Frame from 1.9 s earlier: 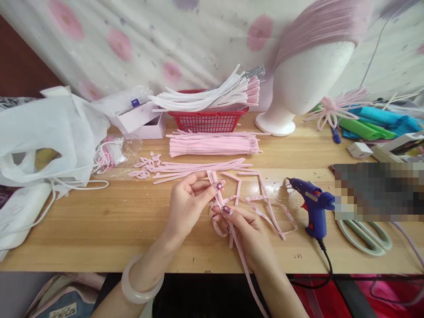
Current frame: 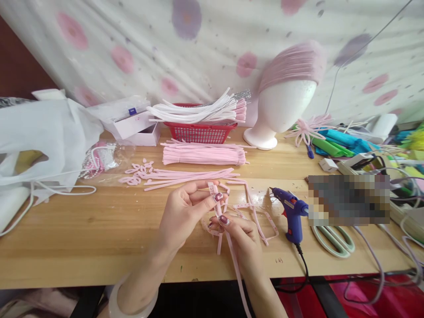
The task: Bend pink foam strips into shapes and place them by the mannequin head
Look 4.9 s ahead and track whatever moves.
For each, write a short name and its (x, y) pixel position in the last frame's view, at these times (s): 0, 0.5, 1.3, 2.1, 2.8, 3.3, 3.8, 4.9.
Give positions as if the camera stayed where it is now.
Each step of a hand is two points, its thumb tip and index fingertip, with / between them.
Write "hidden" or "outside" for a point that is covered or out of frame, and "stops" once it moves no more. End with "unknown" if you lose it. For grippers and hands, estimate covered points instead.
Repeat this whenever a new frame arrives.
pink fuzzy strip with looped end: (227, 233) (238, 239) (225, 229) (209, 223) (207, 230) (208, 224) (213, 229) (210, 251)
left hand: (223, 194)/(218, 185) (232, 227)/(254, 222) (191, 205)/(190, 191) (198, 206)/(197, 205) (188, 200)/(187, 198) (212, 218)/(215, 220) (210, 218)/(214, 219) (196, 251)/(199, 266)
right hand: (221, 217)/(213, 221) (227, 215)/(217, 210) (232, 213)/(218, 203) (217, 231)/(204, 222) (207, 239)/(193, 227) (213, 231)/(200, 237) (219, 224)/(213, 242) (218, 249)/(224, 263)

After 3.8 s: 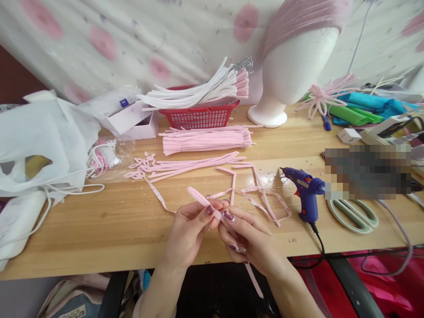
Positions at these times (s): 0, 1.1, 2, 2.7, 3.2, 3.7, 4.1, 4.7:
pink fuzzy strip with looped end: (219, 216) (217, 240) (230, 250) (229, 265) (221, 222) (225, 238) (223, 232) (229, 231)
left hand: (214, 206)/(219, 207) (203, 240)/(207, 254) (226, 256)/(223, 265) (219, 265)/(211, 274) (219, 218)/(213, 228) (215, 234)/(211, 248) (217, 231)/(205, 240) (222, 234)/(223, 235)
right hand: (224, 212)/(221, 229) (226, 236)/(232, 251) (241, 266)/(240, 284) (244, 260)/(251, 273) (228, 233)/(231, 245) (237, 234)/(243, 244) (232, 229)/(238, 244) (238, 231)/(246, 246)

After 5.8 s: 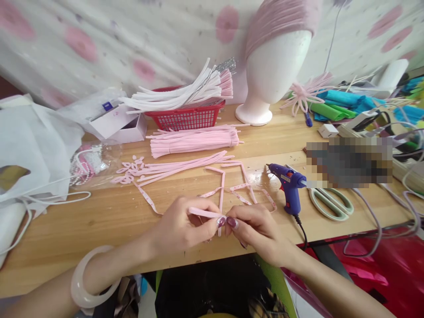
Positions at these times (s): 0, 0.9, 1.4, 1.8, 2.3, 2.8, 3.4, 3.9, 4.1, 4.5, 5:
pink fuzzy strip with looped end: (221, 217) (210, 231) (209, 238) (211, 228) (211, 222) (218, 250) (206, 233) (211, 228) (214, 219) (221, 226) (220, 230)
left hand: (221, 223)/(219, 229) (198, 208)/(188, 226) (198, 213)/(187, 228) (202, 210)/(203, 219) (203, 207)/(208, 216) (200, 221)/(193, 238) (198, 208)/(187, 229) (199, 211)/(193, 222) (201, 215)/(193, 234) (207, 238)/(210, 242) (214, 240)/(215, 245)
right hand: (229, 219)/(228, 239) (220, 239)/(218, 256) (211, 245)/(211, 258) (208, 240)/(217, 254) (213, 224)/(208, 241) (220, 257)/(228, 263) (215, 243)/(231, 256) (214, 229)/(220, 247) (221, 225)/(219, 238) (231, 227)/(224, 233) (226, 227)/(220, 234)

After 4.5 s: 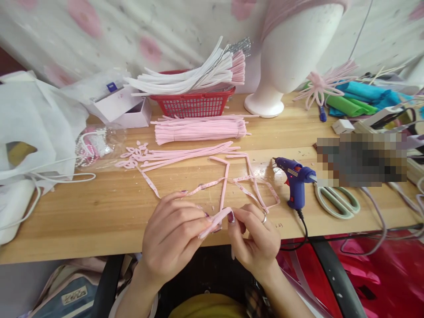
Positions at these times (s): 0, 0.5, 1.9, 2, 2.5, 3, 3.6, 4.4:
pink fuzzy strip with looped end: (224, 214) (222, 218) (232, 240) (231, 240) (214, 235) (224, 238) (230, 228) (253, 176)
left hand: (210, 223)/(212, 228) (216, 227)/(217, 231) (209, 197)/(208, 197) (210, 200)/(209, 198) (207, 207)/(214, 215) (210, 203)/(210, 216) (211, 198)/(216, 208) (205, 178)/(207, 186)
right hand: (233, 216)/(226, 221) (229, 216)/(222, 221) (214, 211)/(211, 220) (214, 211)/(211, 219) (206, 217)/(211, 226) (211, 221)/(214, 223) (218, 203)/(214, 213) (245, 147)/(253, 163)

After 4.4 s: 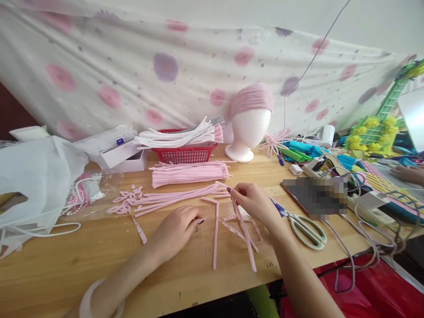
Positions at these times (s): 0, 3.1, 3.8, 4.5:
pink fuzzy strip with looped end: (238, 215) (230, 209) (221, 238) (240, 212)
pink measuring tape: (199, 220) (172, 217) stops
left hand: (198, 220)/(200, 227) outside/(295, 303) (213, 241)/(221, 239) (209, 240)/(211, 240)
right hand: (229, 189)/(237, 203) (229, 210)/(228, 219) (229, 237)/(222, 242) (238, 210)/(239, 220)

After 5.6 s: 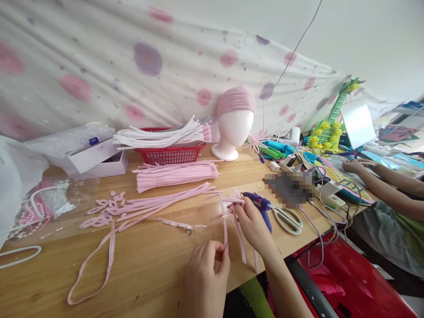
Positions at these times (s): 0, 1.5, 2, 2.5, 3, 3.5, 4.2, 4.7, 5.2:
pink fuzzy strip with looped end: (240, 203) (247, 170) (250, 173) stops
bent pink fuzzy strip: (225, 225) (244, 173) (248, 175) stops
bent pink fuzzy strip: (238, 231) (250, 174) stops
pink measuring tape: (166, 222) (166, 222) (147, 229) (168, 235) (192, 241) (190, 243) (186, 235) (187, 247) (188, 252)
left hand: (217, 250)/(223, 257) (165, 253)/(166, 243) (184, 246)/(186, 251) unknown
right hand: (236, 204)/(236, 211) (241, 161)/(241, 158) unknown

